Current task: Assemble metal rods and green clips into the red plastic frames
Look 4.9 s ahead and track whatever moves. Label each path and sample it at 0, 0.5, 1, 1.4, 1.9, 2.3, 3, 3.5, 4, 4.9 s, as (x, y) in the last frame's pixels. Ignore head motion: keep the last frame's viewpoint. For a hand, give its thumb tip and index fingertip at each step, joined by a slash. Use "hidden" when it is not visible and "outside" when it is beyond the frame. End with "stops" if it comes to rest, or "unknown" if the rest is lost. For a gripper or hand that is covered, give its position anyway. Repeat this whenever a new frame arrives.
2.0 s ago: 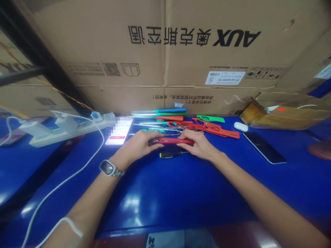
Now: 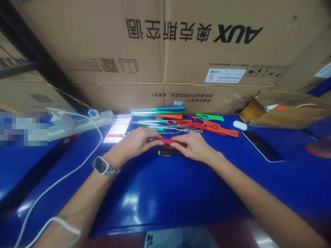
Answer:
red utility lighter with metal rod: (164, 141) (170, 127) (164, 126) (163, 126) (161, 125) (157, 126) (164, 130) (161, 132) stops
left hand: (164, 143)/(163, 142) (158, 122)/(153, 128) (162, 114)/(166, 119) (163, 112)/(166, 118) (155, 109)/(162, 111) (148, 109)/(157, 114) (173, 131)/(171, 135) (169, 135)/(170, 132) (170, 136)/(172, 133) (171, 135)/(173, 132)
right hand: (171, 145)/(168, 143) (176, 134)/(172, 127) (168, 132)/(165, 127) (166, 131)/(163, 127) (168, 134)/(166, 138) (163, 140)/(161, 137) (176, 118)/(174, 124) (172, 124)/(174, 129) (174, 125)/(176, 130) (176, 123)/(177, 128)

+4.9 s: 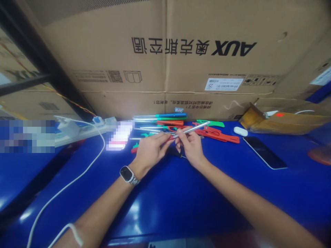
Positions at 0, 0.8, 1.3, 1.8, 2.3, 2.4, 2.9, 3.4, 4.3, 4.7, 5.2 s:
red utility lighter with metal rod: (164, 141) (164, 141) (155, 140) (140, 150) (148, 150) (150, 150) (153, 148) (151, 150) (149, 146) stops
small green collar clip: hidden hidden hidden hidden hidden (184, 120) (182, 119) (183, 119) (184, 120) (185, 122) (183, 128)
left hand: (172, 141)/(174, 138) (171, 142)/(172, 142) (167, 135)/(166, 140) (155, 141)/(152, 147) (159, 144)/(157, 150) (162, 146)/(159, 153) (164, 146)/(160, 153) (165, 146)/(162, 154) (161, 142)/(161, 141) (161, 143)/(161, 144) (161, 145)/(161, 144)
right hand: (177, 130)/(179, 135) (171, 137)/(172, 137) (172, 137)/(174, 140) (164, 136)/(162, 135) (174, 120)/(173, 120) (183, 116)/(181, 116) (183, 116)/(181, 116) (184, 117)/(181, 115) (180, 120)/(182, 125) (181, 119)/(185, 128) (182, 119)/(187, 128)

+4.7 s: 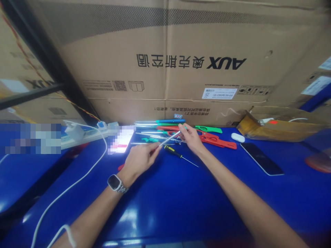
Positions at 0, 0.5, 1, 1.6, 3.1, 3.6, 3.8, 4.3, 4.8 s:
red utility lighter with metal rod: (149, 152) (149, 153) (149, 152) (156, 148) (158, 142) (160, 139) (159, 138) (162, 140) (164, 139)
small green collar clip: (183, 128) (182, 134) (179, 137) hidden (159, 127) (156, 133) (156, 133) (158, 133) (159, 130)
left hand: (161, 148)/(160, 149) (160, 149)/(160, 149) (160, 150)/(160, 148) (162, 151)/(159, 140) (160, 122)/(165, 128) (155, 119)/(159, 132) (156, 121)/(159, 134) (154, 126)/(164, 132) (162, 133)/(163, 138)
right hand: (180, 125)/(183, 133) (181, 125)/(185, 133) (173, 130)/(185, 139) (157, 140)/(163, 150) (161, 144)/(169, 140) (161, 150)/(160, 153) (158, 149)/(157, 150) (162, 147)/(162, 153) (161, 147)/(164, 151)

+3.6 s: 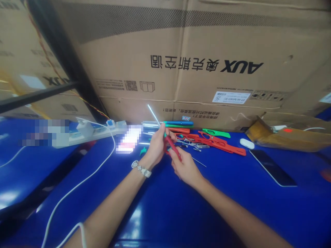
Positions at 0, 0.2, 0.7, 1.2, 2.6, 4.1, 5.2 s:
red utility lighter with metal rod: (169, 141) (168, 140) (170, 142) (173, 141) (173, 135) (155, 161) (156, 160)
black and yellow screwdriver: (185, 155) (185, 155) (185, 155) (185, 155) (185, 155) (186, 125) (186, 125)
small green collar clip: (165, 134) (165, 134) (166, 134) (168, 132) (158, 130) hidden hidden
left hand: (166, 121)/(169, 133) (167, 123)/(168, 136) (164, 127)/(173, 134) (172, 135)/(171, 139) (137, 122)/(135, 139) (178, 160)/(175, 153) (167, 145)/(167, 146)
right hand: (169, 151)/(168, 155) (167, 150)/(164, 151) (171, 149)/(169, 155) (170, 148)/(172, 153) (190, 144)/(189, 149) (179, 127)/(180, 126) (176, 126)/(179, 126)

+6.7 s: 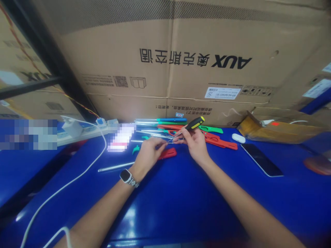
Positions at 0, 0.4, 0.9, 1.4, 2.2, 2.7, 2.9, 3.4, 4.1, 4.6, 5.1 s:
red utility lighter with metal rod: (150, 158) (152, 158) (151, 157) (151, 157) (152, 156) (152, 156) (153, 157) (152, 156) (153, 157) (155, 151) (154, 155)
black and yellow screwdriver: (192, 125) (187, 126) (181, 129) (179, 128) (179, 129) (178, 126) (177, 128) (178, 127) (176, 128) (176, 128) (179, 125)
small green collar clip: hidden (138, 162) (138, 161) (138, 161) (138, 161) (138, 160) (139, 161) (139, 160) (139, 161) (142, 154) (140, 159)
left hand: (167, 144)/(169, 145) (175, 156)/(173, 147) (173, 154)/(173, 150) (173, 154)/(173, 150) (176, 142)/(174, 143) (177, 143)/(178, 146) (177, 144)/(178, 146) (177, 142)/(178, 145) (177, 142)/(176, 143) (177, 151)/(177, 143) (174, 153)/(173, 151)
right hand: (183, 128)/(183, 129) (180, 133)/(182, 133) (175, 136)/(176, 136) (173, 136)/(174, 135) (171, 135)/(177, 135) (174, 133)/(171, 130) (170, 136)/(173, 132) (172, 135)/(174, 128) (171, 137)/(174, 129) (172, 138)/(174, 135) (171, 132)/(174, 128)

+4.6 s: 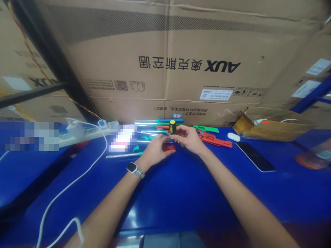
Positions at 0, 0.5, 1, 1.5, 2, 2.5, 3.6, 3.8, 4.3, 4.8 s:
black and yellow screwdriver: (173, 128) (176, 125) (175, 125) (173, 124) (176, 126) (178, 128) (175, 128) (179, 130) (180, 142) (169, 152)
small green collar clip: (141, 154) (139, 158) (138, 158) (138, 159) (138, 159) (138, 159) (137, 160) (138, 161) hidden hidden
left hand: (175, 150)/(175, 143) (172, 152)/(171, 150) (170, 153)/(169, 150) (171, 153)/(168, 150) (170, 154)/(167, 149) (170, 154)/(167, 149) (170, 154)/(167, 150) (171, 153)/(167, 151) (163, 152)/(164, 148) (167, 144)/(170, 139)
right hand: (169, 137)/(172, 134) (168, 132)/(171, 128) (169, 134)/(172, 133) (168, 132)/(169, 129) (167, 132)/(173, 131) (172, 135)/(170, 132) (170, 135)/(170, 133) (169, 135)/(176, 134) (177, 145)/(178, 145) (171, 152)/(173, 142)

